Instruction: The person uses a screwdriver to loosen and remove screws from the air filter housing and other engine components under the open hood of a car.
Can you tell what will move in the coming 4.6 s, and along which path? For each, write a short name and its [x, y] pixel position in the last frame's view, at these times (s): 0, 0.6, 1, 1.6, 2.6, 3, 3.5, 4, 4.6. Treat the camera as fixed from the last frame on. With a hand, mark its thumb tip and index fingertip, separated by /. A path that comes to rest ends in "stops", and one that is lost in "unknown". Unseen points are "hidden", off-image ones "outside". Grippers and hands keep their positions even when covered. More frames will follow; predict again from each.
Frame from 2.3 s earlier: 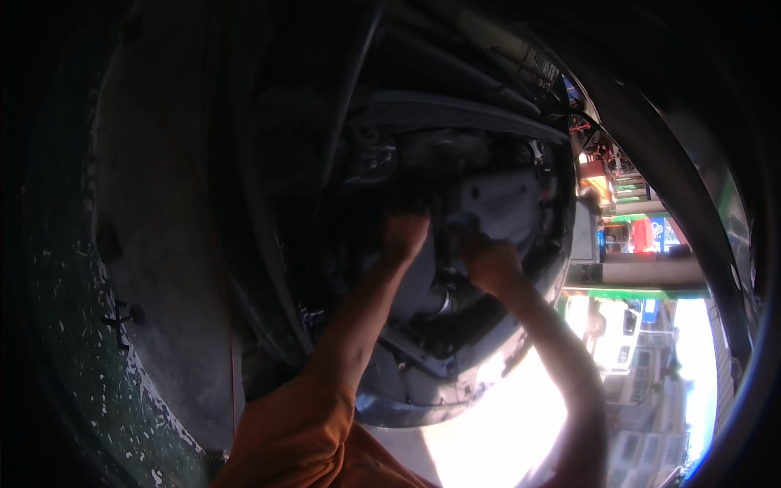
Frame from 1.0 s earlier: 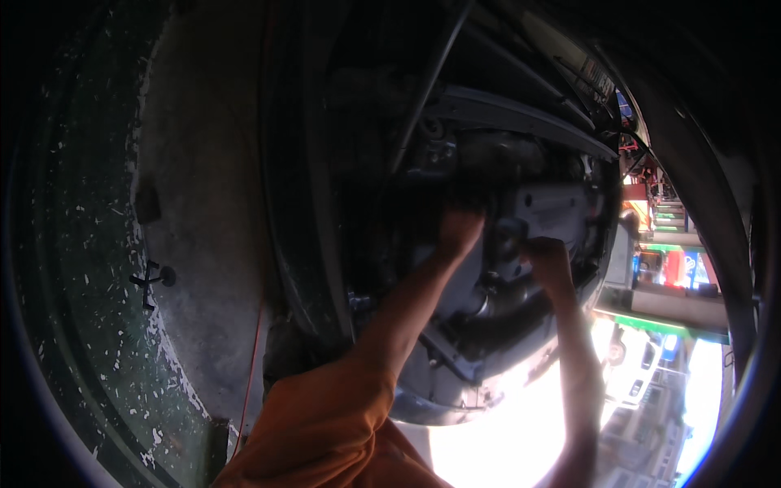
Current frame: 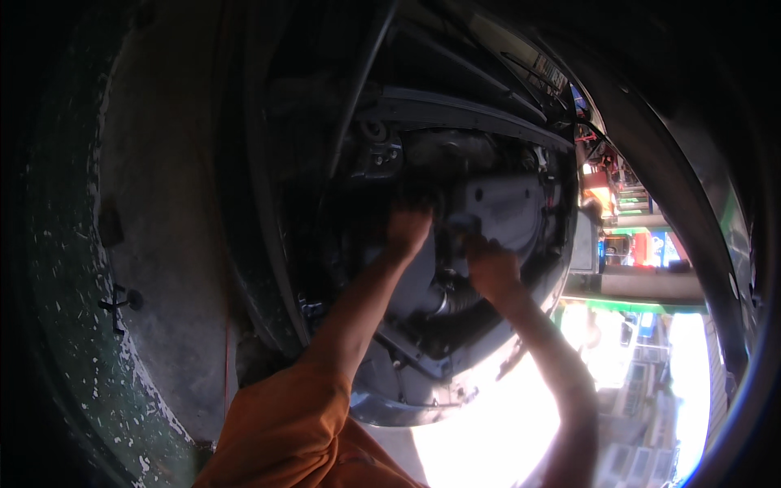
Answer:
screwdriver with dark green and yellow handle: [466, 248] [464, 247] [462, 252] [463, 248] [477, 258] [464, 299] [449, 391] [431, 418] [387, 375]
left hand: [427, 215]/[425, 207] [426, 217]/[423, 209] [427, 214]/[423, 211] [426, 218]/[422, 213] [426, 222]/[427, 221] [377, 274]/[384, 268] [414, 379]/[406, 386] [392, 382]/[391, 394] [375, 372]/[385, 384]
right hand: [468, 251]/[473, 244] [467, 252]/[466, 232] [473, 257]/[462, 240] [468, 248]/[465, 236] [466, 248]/[468, 247] [468, 307]/[473, 291] [450, 402]/[459, 392] [432, 433]/[446, 424] [396, 393]/[407, 377]

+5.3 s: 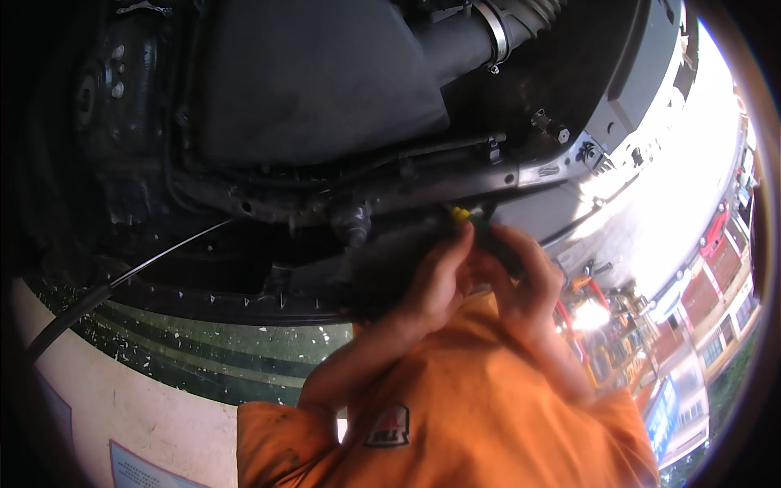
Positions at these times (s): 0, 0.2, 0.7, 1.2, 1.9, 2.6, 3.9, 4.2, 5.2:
screwdriver with dark green and yellow handle: [473, 227] [472, 224] [473, 225] [471, 225] [445, 220] [465, 183] [477, 220] [481, 227] [494, 235]
left hand: [460, 226]/[490, 230] [459, 224]/[489, 226] [459, 224]/[488, 223] [453, 221]/[484, 224] [423, 201]/[474, 200] [444, 175]/[478, 168] [475, 214]/[522, 213] [478, 219]/[525, 216] [470, 214]/[521, 211]
right hand: [488, 262]/[501, 229] [487, 259]/[497, 227] [490, 259]/[499, 226] [486, 256]/[495, 225] [456, 259]/[465, 229] [463, 209]/[477, 204] [481, 242]/[488, 250] [482, 263]/[497, 246] [508, 258]/[512, 236]

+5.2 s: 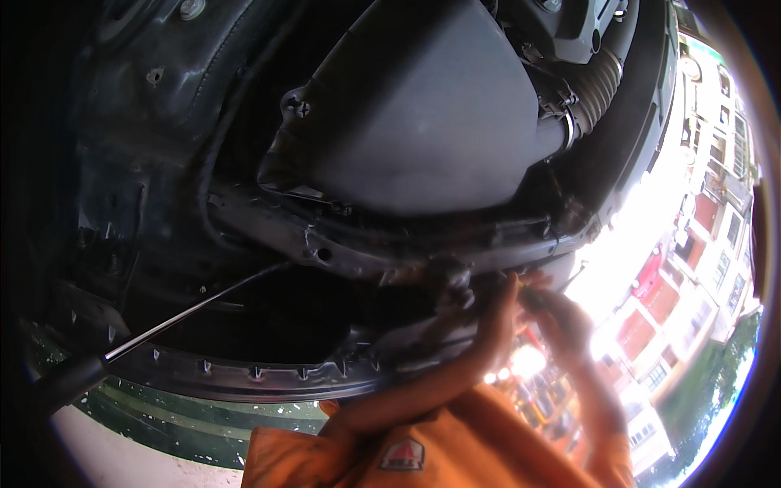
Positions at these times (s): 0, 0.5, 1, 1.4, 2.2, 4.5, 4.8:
screwdriver with dark green and yellow handle: [522, 293] [521, 292] [519, 292] [516, 289] [504, 284] stops
right hand: [536, 311]/[535, 293] [532, 308]/[529, 293] [526, 312]/[529, 292] [528, 308]/[529, 289] [515, 320]/[524, 288] [519, 325]/[516, 292] [519, 321]/[516, 289]

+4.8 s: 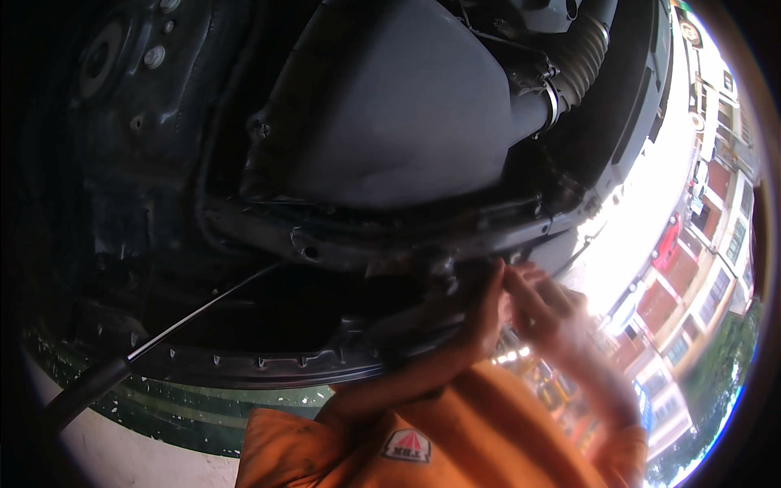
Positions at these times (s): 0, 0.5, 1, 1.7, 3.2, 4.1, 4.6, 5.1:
right hand: [517, 303]/[510, 272] [521, 298]/[512, 269] [523, 297]/[513, 267] [520, 298]/[515, 267] [523, 294]/[514, 261] [519, 287]/[525, 256] [518, 285]/[506, 268] [512, 287]/[515, 259]

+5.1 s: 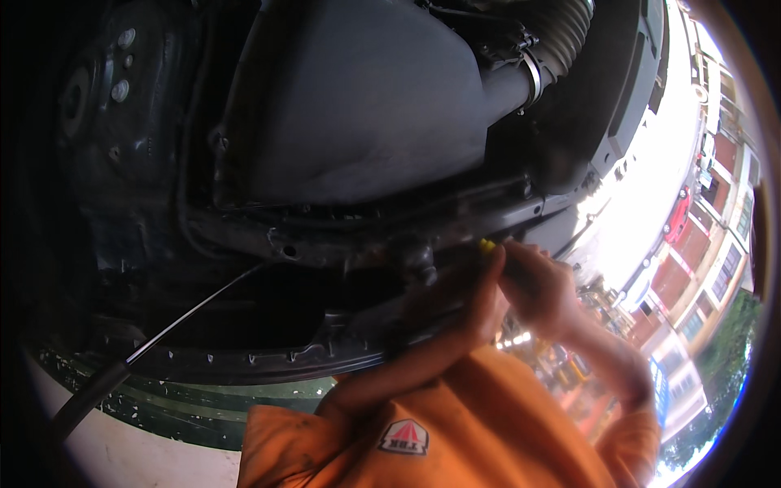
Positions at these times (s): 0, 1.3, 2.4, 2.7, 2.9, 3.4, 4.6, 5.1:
screwdriver with dark green and yellow handle: [495, 251] [478, 246] [495, 242] stops
left hand: [489, 248]/[532, 246] [481, 238]/[532, 230] [490, 238]/[529, 232] [493, 242]/[532, 242] stops

